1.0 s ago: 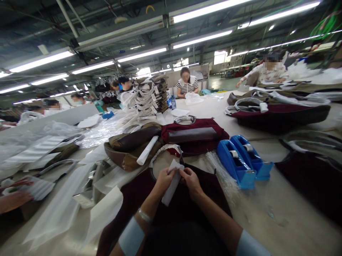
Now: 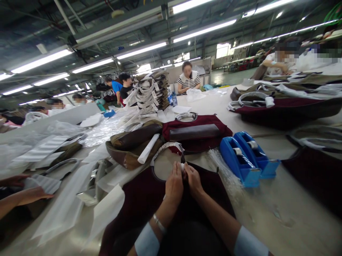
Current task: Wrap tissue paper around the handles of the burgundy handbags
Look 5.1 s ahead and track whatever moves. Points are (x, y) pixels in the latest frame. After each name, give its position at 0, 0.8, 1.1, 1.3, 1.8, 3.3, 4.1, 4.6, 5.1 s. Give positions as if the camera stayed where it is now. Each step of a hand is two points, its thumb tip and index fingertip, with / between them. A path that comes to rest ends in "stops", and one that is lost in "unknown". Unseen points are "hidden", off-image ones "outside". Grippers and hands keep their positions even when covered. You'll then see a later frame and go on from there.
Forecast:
white tissue paper wrap: (182, 169) (174, 183) (177, 184) (179, 184) (178, 185) (177, 185) (178, 185) (177, 185) (179, 183)
left hand: (178, 176)/(179, 163) (182, 172)/(181, 170) (183, 170)/(181, 170) (184, 170)/(182, 170) (183, 171)/(181, 170) (181, 171)/(181, 169) (181, 171)/(179, 167) (180, 170)/(181, 169) (183, 172)/(182, 170)
right hand: (184, 164)/(185, 173) (184, 167)/(182, 172) (207, 168)/(204, 166) (252, 165)/(251, 161) (259, 161)/(257, 163) (182, 166)/(185, 172) (185, 170)/(184, 172) (179, 183)/(181, 179) (177, 190)/(178, 189)

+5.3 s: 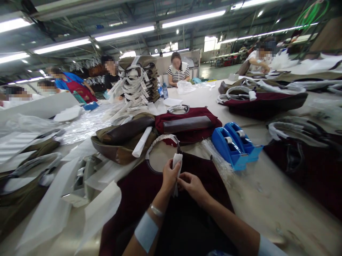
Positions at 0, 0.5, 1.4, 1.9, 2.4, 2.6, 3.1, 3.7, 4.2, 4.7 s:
left hand: (180, 161)/(179, 161) (178, 182)/(176, 180) (179, 181)/(176, 179) (178, 181)/(175, 178) (177, 182)/(176, 179) (176, 182)/(175, 179) (174, 183)/(175, 180) (176, 182)/(173, 173) (179, 183)/(173, 172) (176, 188)/(176, 184)
right hand: (176, 179)/(176, 181) (179, 178)/(177, 177) (252, 146)/(249, 147) (247, 163)/(247, 166) (178, 177)/(179, 183) (175, 176)/(178, 182) (175, 177)/(179, 183) (176, 179)/(172, 175) (173, 175)/(173, 173) (187, 182)/(184, 182)

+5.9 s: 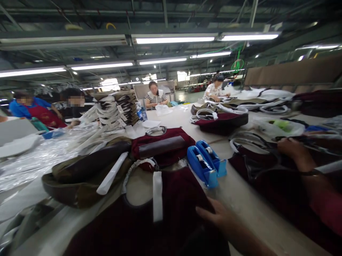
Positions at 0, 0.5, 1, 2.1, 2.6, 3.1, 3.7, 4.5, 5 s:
burgundy handbag: (152, 224) (161, 175) (221, 96) (222, 115) stops
white tissue paper wrap: (158, 196) (172, 124) hidden hidden hidden hidden hidden hidden hidden
burgundy handbag: (162, 144) (162, 144) (162, 144) (163, 145) (142, 147) (152, 239) (157, 242) stops
right hand: (196, 207)/(188, 197) (236, 128)/(224, 125) (272, 85)/(265, 70) (162, 144)/(158, 142) (145, 146)/(135, 140) outside (159, 173)/(162, 169) (161, 179)/(157, 172) (165, 190)/(165, 191)

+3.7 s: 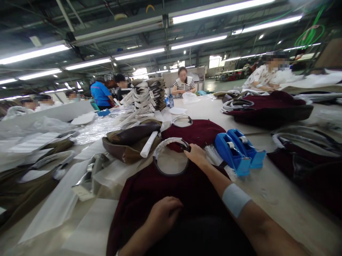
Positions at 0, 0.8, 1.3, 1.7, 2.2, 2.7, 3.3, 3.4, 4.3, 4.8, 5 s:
left hand: (179, 206)/(186, 206) (184, 157)/(184, 152) (190, 165)/(186, 162) (188, 163)/(186, 160) (188, 163)/(186, 161) (188, 163)/(187, 161) (189, 164)/(187, 161) (189, 164)/(187, 161) (186, 163)/(186, 162) stops
right hand: (186, 150)/(189, 148) (189, 154)/(186, 148) (193, 164)/(191, 165) (243, 176)/(239, 174) (236, 170)/(232, 168) (281, 186)/(282, 186) (260, 183)/(256, 178) (250, 179)/(245, 176) (193, 164)/(191, 165) stops

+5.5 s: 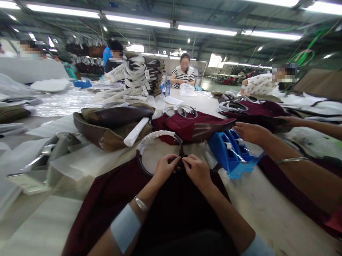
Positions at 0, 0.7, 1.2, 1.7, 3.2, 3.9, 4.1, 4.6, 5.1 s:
left hand: (181, 158)/(180, 159) (179, 155)/(180, 155) (185, 163)/(186, 161) (182, 158)/(186, 157) (178, 146)/(178, 148) (185, 150)/(184, 149) (189, 155)/(188, 154) (188, 155)/(189, 155) (189, 157)/(189, 158)
right hand: (185, 161)/(182, 161) (181, 157)/(178, 154) (188, 155)/(186, 154) (189, 159)/(185, 160) (194, 153)/(191, 149) (199, 154)/(200, 150) (197, 155)/(197, 151) (193, 156)/(193, 153) (191, 157)/(190, 155)

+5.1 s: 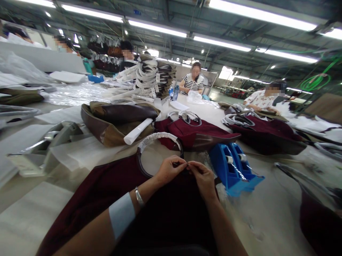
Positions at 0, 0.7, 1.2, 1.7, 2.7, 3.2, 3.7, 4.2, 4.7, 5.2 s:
white tissue paper sheet: (35, 212) (35, 212) (35, 212) (35, 212) (35, 212) (35, 212) (22, 163) (159, 217) (172, 207) hidden
left hand: (187, 164)/(187, 166) (187, 165)/(187, 168) (187, 165)/(186, 166) (188, 166)/(185, 167) (178, 165)/(180, 160) (21, 221)/(4, 211) outside (171, 189)/(169, 171) (178, 179)/(174, 179) unknown
right hand: (190, 165)/(189, 163) (188, 166)/(186, 165) (189, 165)/(187, 164) (187, 165)/(186, 165) (183, 172)/(183, 168) (186, 167)/(188, 164) unknown

